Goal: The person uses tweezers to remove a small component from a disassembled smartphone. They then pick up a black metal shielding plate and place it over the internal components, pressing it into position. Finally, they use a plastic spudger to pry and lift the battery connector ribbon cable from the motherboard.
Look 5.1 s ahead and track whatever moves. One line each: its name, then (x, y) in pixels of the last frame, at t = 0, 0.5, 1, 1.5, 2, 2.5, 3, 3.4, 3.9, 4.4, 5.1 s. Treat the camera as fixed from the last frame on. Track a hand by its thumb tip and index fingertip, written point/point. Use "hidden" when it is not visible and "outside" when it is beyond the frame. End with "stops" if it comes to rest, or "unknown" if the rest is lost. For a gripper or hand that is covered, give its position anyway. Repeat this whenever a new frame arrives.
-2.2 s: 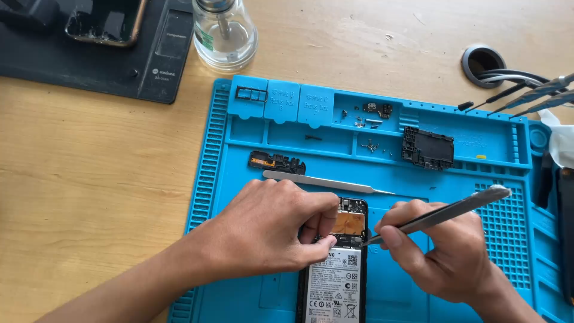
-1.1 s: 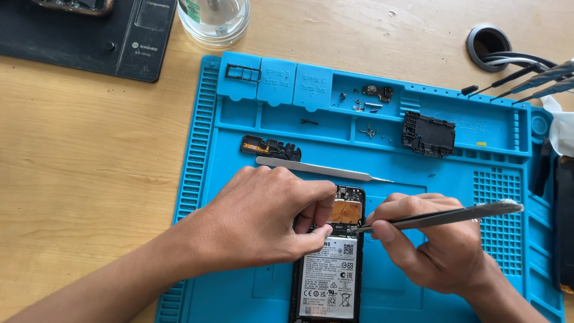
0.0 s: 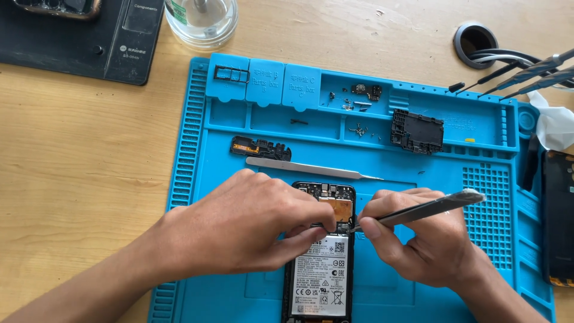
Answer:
metal tweezers with curved tip: (420, 212) (417, 212) (431, 213) (420, 222) (417, 217) (419, 210) (421, 212) (423, 211) (435, 199) (427, 213) (420, 212)
left hand: (319, 231)/(317, 236) (344, 246)/(303, 247) (347, 249)/(312, 249) (349, 251)/(305, 253) (348, 252)/(306, 253) (347, 250)/(307, 254) (347, 252)/(308, 255) (349, 252)/(309, 254) (348, 251)/(308, 253) (347, 250)/(309, 253) (246, 169)/(263, 145)
right hand: (361, 223)/(366, 225) (361, 225)/(364, 226) (369, 224)/(367, 225) (359, 232)/(365, 232) (357, 232)/(363, 232) (363, 223)/(369, 229) (365, 223)/(370, 227) (365, 223)/(368, 227) (376, 213)/(372, 216) (364, 221)/(367, 222) (363, 219)/(367, 223)

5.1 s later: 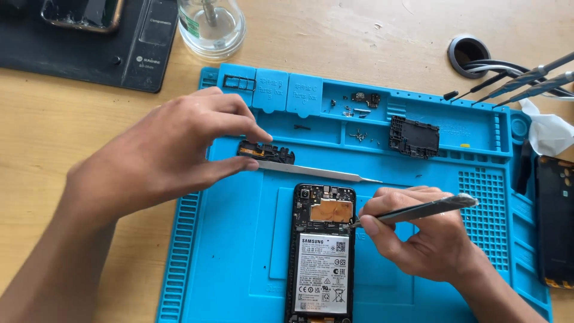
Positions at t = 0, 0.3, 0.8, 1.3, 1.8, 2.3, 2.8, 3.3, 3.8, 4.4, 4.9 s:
metal tweezers with curved tip: (415, 212) (415, 208) (524, 120) (453, 141) (468, 143) (418, 192) (461, 165) (567, 89) (570, 83) (567, 79) (557, 84)
black shielding plate: (413, 137) (413, 137) (413, 137) (415, 136) (423, 134) (351, 189) (277, 69) (285, 76) (292, 86) (298, 93) (297, 92)
left hand: (251, 171)/(268, 148) (252, 168)/(264, 146) (254, 165)/(262, 163) (281, 157)/(289, 147) (295, 168)/(301, 159) (328, 194)/(336, 174) (244, 68)/(243, 63) (253, 76)/(251, 69) (261, 85)/(256, 80) (270, 94)/(266, 87) (270, 92)/(267, 85)
right hand: (362, 219)/(365, 223) (363, 218)/(366, 222) (497, 103)/(485, 101) (413, 155)/(440, 146) (431, 154)/(451, 148) (377, 194)/(385, 180) (421, 164)/(418, 144) outside (569, 68)/(572, 72) (535, 74)/(529, 102) (363, 196)/(348, 165)

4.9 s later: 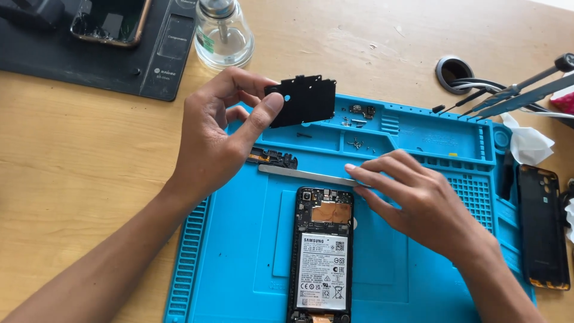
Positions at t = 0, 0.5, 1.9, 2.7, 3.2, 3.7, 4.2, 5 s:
straight metal tweezers: (316, 177) (324, 176) hidden hidden (499, 98) stops
black shielding plate: (302, 101) (298, 96) (306, 125) (311, 134) (342, 165) (338, 206) (344, 221) (335, 213)
left hand: (280, 101)/(277, 95) (276, 94)/(269, 87) (287, 124)/(271, 119) (293, 130)/(289, 113) (320, 173)/(315, 159) (315, 199)/(322, 188) (288, 174)/(277, 174) (299, 210)/(288, 214)
right hand: (361, 198)/(347, 168) (361, 188)/(353, 176) (486, 103)/(488, 105) (478, 97)/(480, 104) (422, 154)/(420, 158) (353, 237)/(359, 187) (359, 257)/(355, 191) (352, 249)/(343, 195)

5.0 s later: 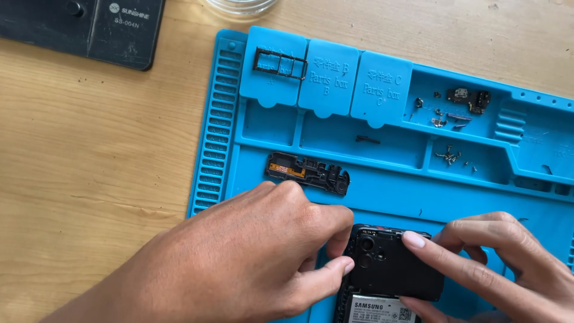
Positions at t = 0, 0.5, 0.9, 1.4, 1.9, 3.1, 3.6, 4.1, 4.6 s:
black shielding plate: (396, 264) (391, 262) (389, 264) (398, 275) (435, 317) outside outside outside outside
opened Samsung smartphone: (384, 301) (384, 301) (384, 301) (384, 301) outside outside outside outside outside
left hand: (345, 265)/(327, 261) (353, 266)/(350, 230) (369, 297)/(343, 240) (376, 307)/(363, 242) outside/(433, 284) outside outside outside outside
right hand: (406, 301)/(406, 232) (400, 296)/(398, 235) (400, 297)/(402, 233) (414, 308)/(414, 244) (463, 285)/(440, 262) outside/(449, 319) outside outside outside

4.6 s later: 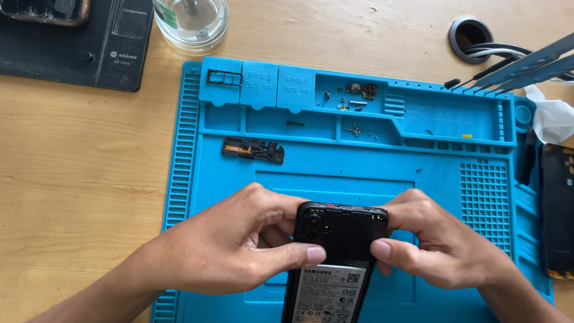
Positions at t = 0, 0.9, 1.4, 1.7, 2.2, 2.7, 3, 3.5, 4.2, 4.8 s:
black shielding plate: (341, 233) (357, 243) (356, 228) (349, 212) (350, 212) (345, 202) (340, 190) (336, 192) (335, 188) (325, 169)
opened Samsung smartphone: (330, 276) (343, 282) (350, 271) (340, 258) (340, 260) (338, 248) (334, 240) (338, 257) (334, 247) (339, 234)
left hand: (327, 258)/(320, 263) (351, 261)/(346, 260) (322, 253)/(354, 239) (317, 234)/(351, 220) (319, 232)/(344, 230) (319, 220)/(340, 205) (319, 203)/(332, 161) (316, 200)/(333, 165) (313, 221)/(337, 154) (315, 199)/(316, 142)
right hand: (375, 245)/(378, 268) (370, 228)/(370, 242) (371, 207)/(367, 228) (363, 223)/(344, 212) (360, 230)/(346, 225) (363, 216)/(335, 194) (355, 204)/(333, 183) (362, 182)/(338, 166) (368, 186)/(345, 151) (358, 213)/(332, 192)

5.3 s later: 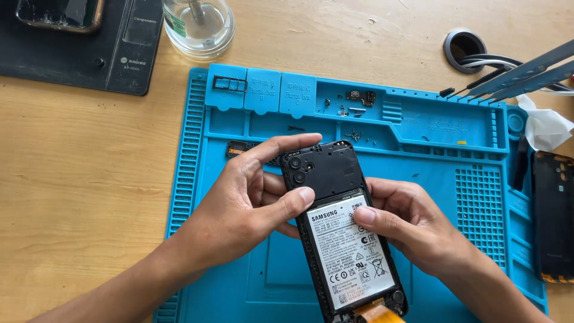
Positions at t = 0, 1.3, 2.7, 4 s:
black shielding plate: (323, 173) (306, 255) (295, 263) (307, 283)
opened Samsung smartphone: (343, 239) (348, 256) (344, 265) (351, 282)
left hand: (312, 195)/(322, 139) (305, 285)/(334, 214) (279, 201)/(282, 176) (308, 300)/(340, 246)
right hand: (359, 212)/(334, 205) (346, 241)/(332, 223) (445, 143)/(456, 157) (358, 239)/(348, 227)

